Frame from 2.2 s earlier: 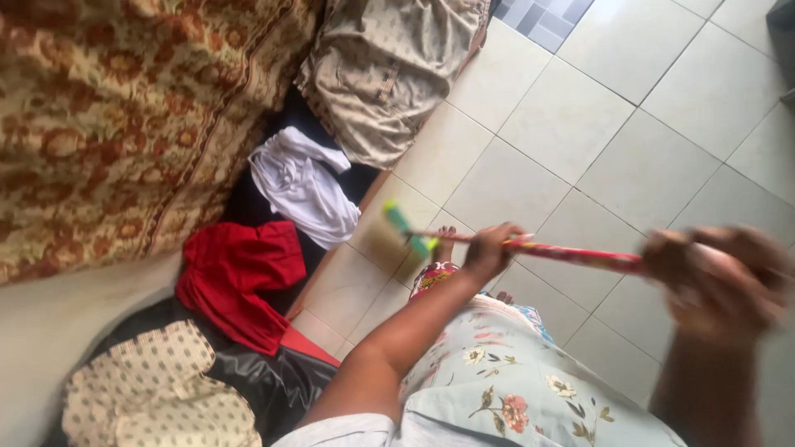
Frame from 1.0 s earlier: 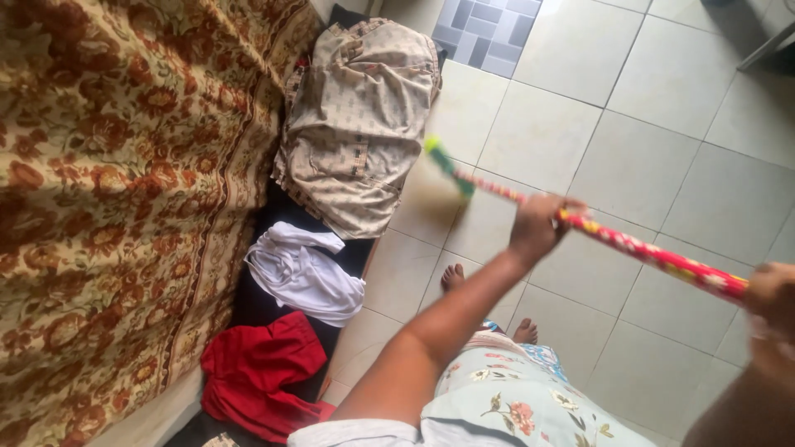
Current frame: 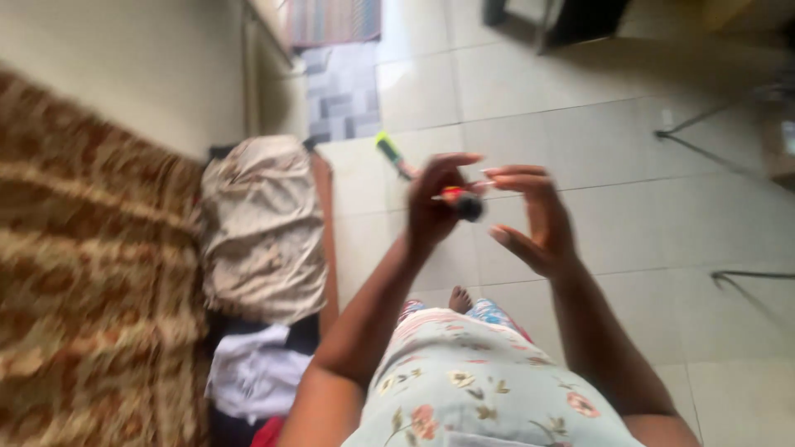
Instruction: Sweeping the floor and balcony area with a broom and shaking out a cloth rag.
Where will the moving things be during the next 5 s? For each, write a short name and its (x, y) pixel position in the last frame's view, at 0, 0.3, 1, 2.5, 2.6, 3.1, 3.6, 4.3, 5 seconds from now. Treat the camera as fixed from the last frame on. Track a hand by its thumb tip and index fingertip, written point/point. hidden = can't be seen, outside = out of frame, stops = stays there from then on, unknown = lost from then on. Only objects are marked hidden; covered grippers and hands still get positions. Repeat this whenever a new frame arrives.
broom with red patterned handle and green head: (429, 186) (532, 218) (493, 219) (483, 74) (485, 39) (590, 154) (581, 122) (681, 113) (775, 5)
left hand: (483, 187)/(473, 158) (556, 185)/(544, 147) (476, 189)/(446, 188) (531, 63)/(501, 57) (561, 46)/(530, 32) (581, 71)/(563, 88) (671, 79)/(642, 72) (715, 16)/(701, 19) outside
right hand: (489, 227)/(500, 186) (482, 246)/(492, 218) (457, 229)/(460, 221) (449, 99)/(451, 109) (442, 75)/(446, 84) (564, 176)/(567, 188) (539, 143)/(537, 153) (644, 156)/(642, 162) (677, 88)/(684, 84)

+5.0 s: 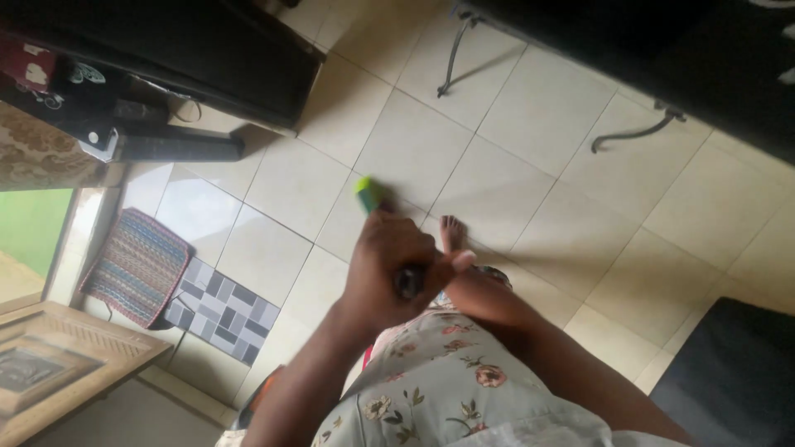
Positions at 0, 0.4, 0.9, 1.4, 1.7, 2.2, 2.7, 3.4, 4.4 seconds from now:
broom with red patterned handle and green head: (378, 211) (468, 167) (471, 120) (394, 176) (295, 212) (265, 248) (211, 186) (331, 36) (336, 35)
left hand: (463, 259)/(421, 279) (414, 204)/(394, 223) (458, 136)/(443, 149) (389, 189)/(363, 216) (326, 236)/(300, 264) (183, 301)/(182, 312) (91, 261)/(80, 287) (251, 33)/(243, 54) (243, 32)/(238, 54)
right hand: (401, 222)/(403, 211) (465, 163)/(477, 160) (474, 107)/(483, 99) (396, 169)/(407, 172) (323, 227)/(321, 235) (284, 265)/(298, 267) (260, 185)/(274, 181) (371, 52)/(375, 47) (374, 52)/(385, 49)

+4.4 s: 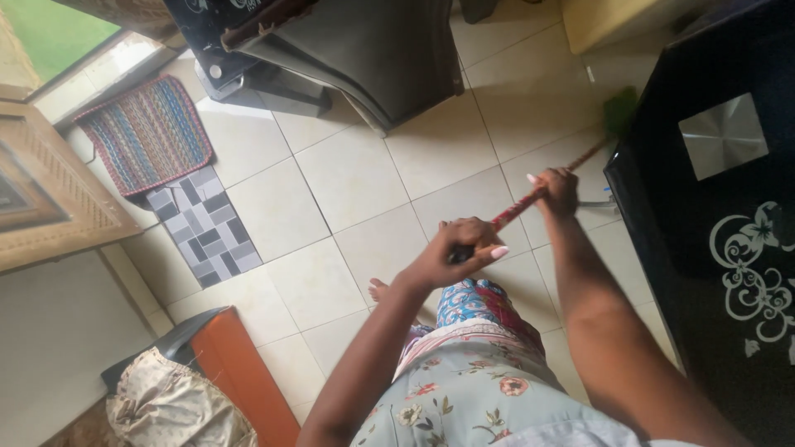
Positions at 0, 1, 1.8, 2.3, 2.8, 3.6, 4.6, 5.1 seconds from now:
broom with red patterned handle and green head: (532, 197) (442, 201) (408, 286) (229, 357) (344, 342) (154, 400) (141, 300) (86, 269)
left hand: (499, 252)/(475, 255) (424, 287)/(398, 306) (331, 380)/(321, 393) outside (238, 420)/(241, 428) outside outside outside
right hand: (530, 177)/(540, 182) (441, 173)/(448, 176) (426, 247)/(434, 244) (258, 307)/(278, 306) (396, 304)/(396, 301) (229, 337)/(239, 330) (229, 267)/(232, 264) (152, 248)/(160, 243)

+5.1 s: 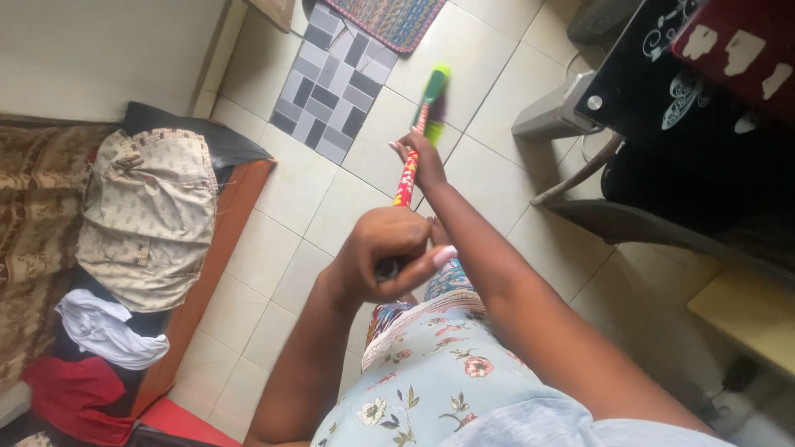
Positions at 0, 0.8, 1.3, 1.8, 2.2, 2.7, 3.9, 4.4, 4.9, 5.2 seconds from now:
broom with red patterned handle and green head: (410, 168) (321, 192) (299, 280) (177, 219) (133, 277) (102, 178) (159, 36) (133, 1) (193, 24) (179, 19)
left hand: (446, 255)/(396, 262) (342, 258)/(314, 271) (264, 252)/(254, 280) (97, 305)/(96, 316) (73, 242)/(75, 248) (2, 174)/(12, 177) (218, 51)/(199, 35) (206, 11)/(201, 1) (261, 41)/(267, 29) (257, 33)/(261, 25)
right hand: (392, 146)/(401, 148) (329, 163)/(327, 164) (298, 240)/(290, 246) (236, 216)/(233, 218) (180, 261)/(172, 250) (187, 196)/(183, 187) outside outside outside/(128, 26) outside/(108, 12)

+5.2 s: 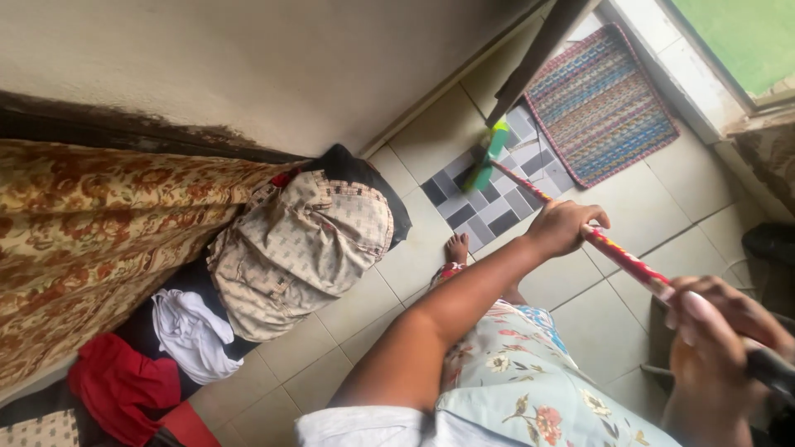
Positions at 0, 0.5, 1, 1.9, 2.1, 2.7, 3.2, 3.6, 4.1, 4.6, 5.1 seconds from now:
broom with red patterned handle and green head: (586, 231) (563, 236) (656, 233) (693, 238) (639, 220) (661, 224) (678, 226) (626, 191) (535, 204) (540, 183) (544, 209)
left hand: (596, 229)/(607, 227) (558, 231)/(574, 225) (652, 236)/(660, 222) (685, 237)/(698, 222) (617, 220)/(628, 215) (653, 222)/(660, 220) (682, 222)/(684, 220) (631, 180)/(634, 176) (529, 189)/(533, 176) (538, 172)/(546, 173) (531, 205)/(546, 209)
right hand: (697, 306)/(687, 327) (633, 262)/(667, 297) outside outside (740, 245)/(766, 266) (779, 267)/outside outside (739, 277)/(757, 297) (741, 224)/(733, 252) (617, 255)/(645, 264) (601, 280)/(644, 280)

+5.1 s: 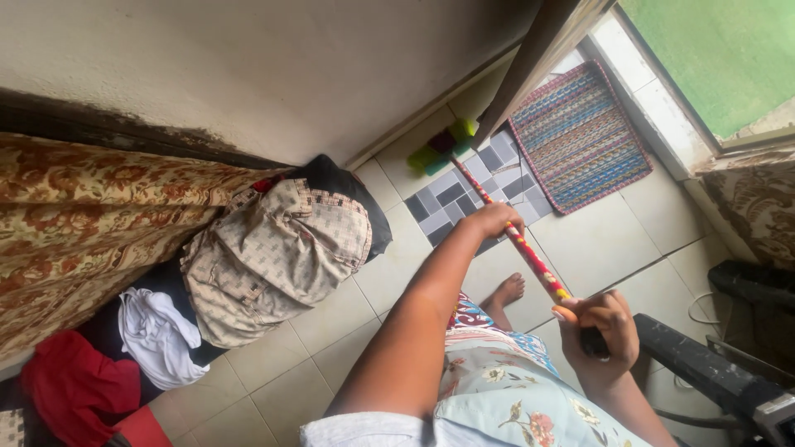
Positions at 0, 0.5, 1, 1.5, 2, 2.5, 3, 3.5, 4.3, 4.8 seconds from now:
broom with red patterned handle and green head: (514, 233) (557, 247) (600, 269) (579, 214) (558, 255) (643, 269) (610, 317) (641, 335) outside outside
left hand: (506, 228)/(520, 233) (554, 234)/(573, 230) (598, 267)/(608, 253) (585, 200)/(589, 192) (559, 246)/(565, 240) (669, 292)/(657, 283) (720, 316)/(712, 311) (765, 368)/(721, 348) outside outside
right hand: (555, 306)/(592, 310) (635, 315)/(669, 326) outside (649, 288)/(662, 312) (605, 303)/(611, 306) (787, 412)/outside (568, 305)/(574, 310) (596, 305)/(601, 307) (744, 249)/(750, 241) (725, 207)/(727, 200)

